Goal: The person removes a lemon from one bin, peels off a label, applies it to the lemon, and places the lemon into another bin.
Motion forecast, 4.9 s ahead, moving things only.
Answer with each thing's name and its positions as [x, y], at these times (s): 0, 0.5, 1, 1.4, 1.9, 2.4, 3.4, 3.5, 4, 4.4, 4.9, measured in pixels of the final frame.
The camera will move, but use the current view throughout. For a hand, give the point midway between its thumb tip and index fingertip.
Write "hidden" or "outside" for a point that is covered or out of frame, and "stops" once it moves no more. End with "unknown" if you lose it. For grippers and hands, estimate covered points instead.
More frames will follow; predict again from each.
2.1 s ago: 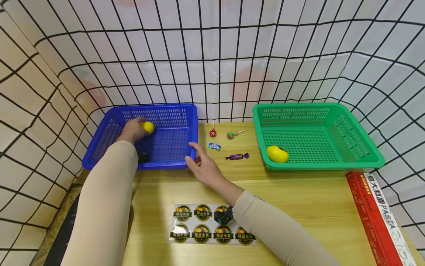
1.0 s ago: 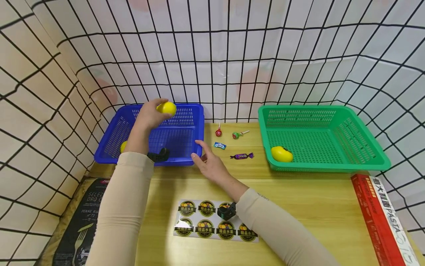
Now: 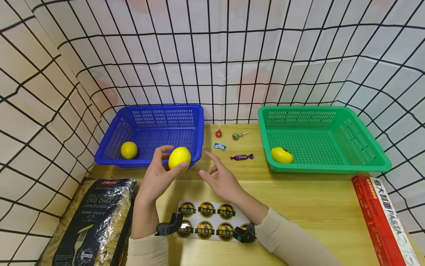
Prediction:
yellow lemon: [179, 159] [200, 185] [218, 187] [225, 183] stops
round black and gold fruit label: [226, 211] [226, 211] [226, 211] [226, 211] [226, 211] [226, 211] [225, 211] [225, 212] [225, 211] [223, 205] [222, 200]
left hand: [183, 155] [208, 184] [223, 182] [228, 178] [228, 176] [220, 173] [221, 206] [222, 208] [222, 209] [219, 205] [217, 199]
right hand: [205, 161] [222, 194] [229, 203] [229, 208] [228, 209] [228, 208] [232, 207] [232, 207] [231, 206] [232, 209] [231, 204]

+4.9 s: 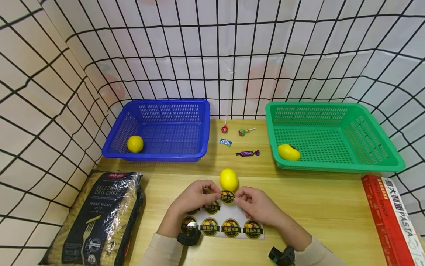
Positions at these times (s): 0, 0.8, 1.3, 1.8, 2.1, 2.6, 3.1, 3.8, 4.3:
yellow lemon: [229, 180] [229, 180] [229, 180] [229, 180] [229, 180] [229, 180] [229, 180] [229, 172] [229, 170]
round black and gold fruit label: [227, 197] [228, 171] [229, 174] [229, 175] [229, 175] [229, 175] [228, 175] [229, 170] [230, 169]
left hand: [223, 196] [224, 173] [224, 173] [224, 175] [223, 176] [223, 175] [224, 174] [223, 169] [225, 170]
right hand: [236, 201] [239, 171] [239, 174] [239, 174] [239, 174] [239, 175] [239, 176] [240, 171] [241, 169]

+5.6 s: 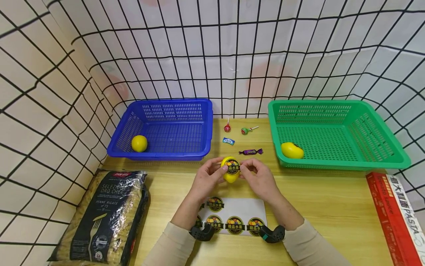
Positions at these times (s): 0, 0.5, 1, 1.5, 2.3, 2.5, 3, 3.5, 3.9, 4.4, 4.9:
yellow lemon: [230, 170] [240, 175] [240, 175] [240, 176] [233, 181] [235, 182] [233, 183] [233, 183] [234, 183] [234, 183] [237, 180]
round black and gold fruit label: [232, 166] [242, 174] [241, 177] [242, 177] [235, 184] [235, 183] [233, 182] [232, 183] [234, 181] [234, 182] [238, 179]
left hand: [229, 163] [237, 170] [238, 171] [238, 172] [237, 175] [234, 175] [230, 176] [230, 176] [232, 176] [242, 185] [243, 184]
right hand: [243, 167] [239, 165] [243, 164] [249, 163] [243, 169] [242, 168] [238, 170] [237, 173] [240, 171] [239, 173] [243, 169]

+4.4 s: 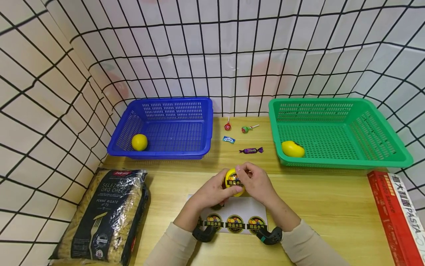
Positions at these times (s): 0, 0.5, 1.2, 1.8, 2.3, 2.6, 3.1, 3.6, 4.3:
yellow lemon: [234, 182] [238, 178] [239, 181] [238, 186] [238, 187] [236, 187] [236, 187] [248, 178] [281, 150]
round black and gold fruit label: [234, 181] [239, 178] [240, 179] [241, 186] [242, 187] [239, 184] [240, 186] [252, 177] [283, 148]
left hand: [242, 184] [244, 182] [240, 173] [244, 182] [244, 182] [242, 182] [242, 183] [254, 171] [285, 145]
right hand: [239, 172] [244, 168] [247, 166] [260, 170] [309, 160] [327, 158] [334, 155] stops

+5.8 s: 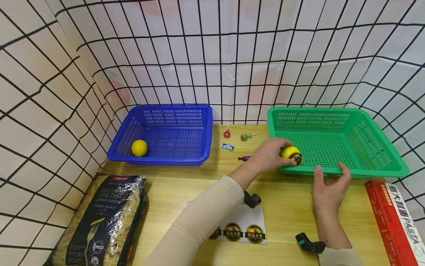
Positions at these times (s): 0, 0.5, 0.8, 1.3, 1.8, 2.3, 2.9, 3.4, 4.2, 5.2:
yellow lemon: [290, 155] [290, 156] [311, 154] stops
yellow lemon: [139, 148] [139, 148] [139, 148] [139, 148] [139, 148] [139, 148] [140, 150] [139, 149] [145, 147] [144, 139]
yellow lemon: hidden [299, 156] [344, 139] stops
left hand: [297, 154] [294, 154] [290, 157] [259, 170] [194, 169] [157, 139] [152, 137] [153, 138] [151, 143] [151, 139]
right hand: [331, 164] [331, 164] [331, 165] [330, 164] [286, 167] [230, 166] [207, 153] [204, 147] stops

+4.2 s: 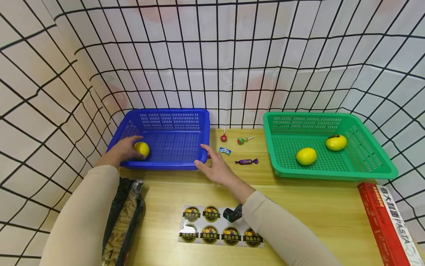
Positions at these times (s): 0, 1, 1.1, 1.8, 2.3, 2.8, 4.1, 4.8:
yellow lemon: [141, 150] [141, 143] [141, 139] [165, 124] [167, 131] [179, 159] [234, 184] [234, 180]
white sheet of round labels: [221, 226] [221, 226] [221, 226] [221, 226] [221, 226] [221, 226] [248, 226] [249, 227]
left hand: [148, 146] [148, 142] [148, 139] [171, 125] [172, 130] [185, 159] [238, 184] [237, 179]
right hand: [201, 152] [201, 152] [201, 151] [200, 152] [206, 150] [216, 189] [239, 209] [244, 212]

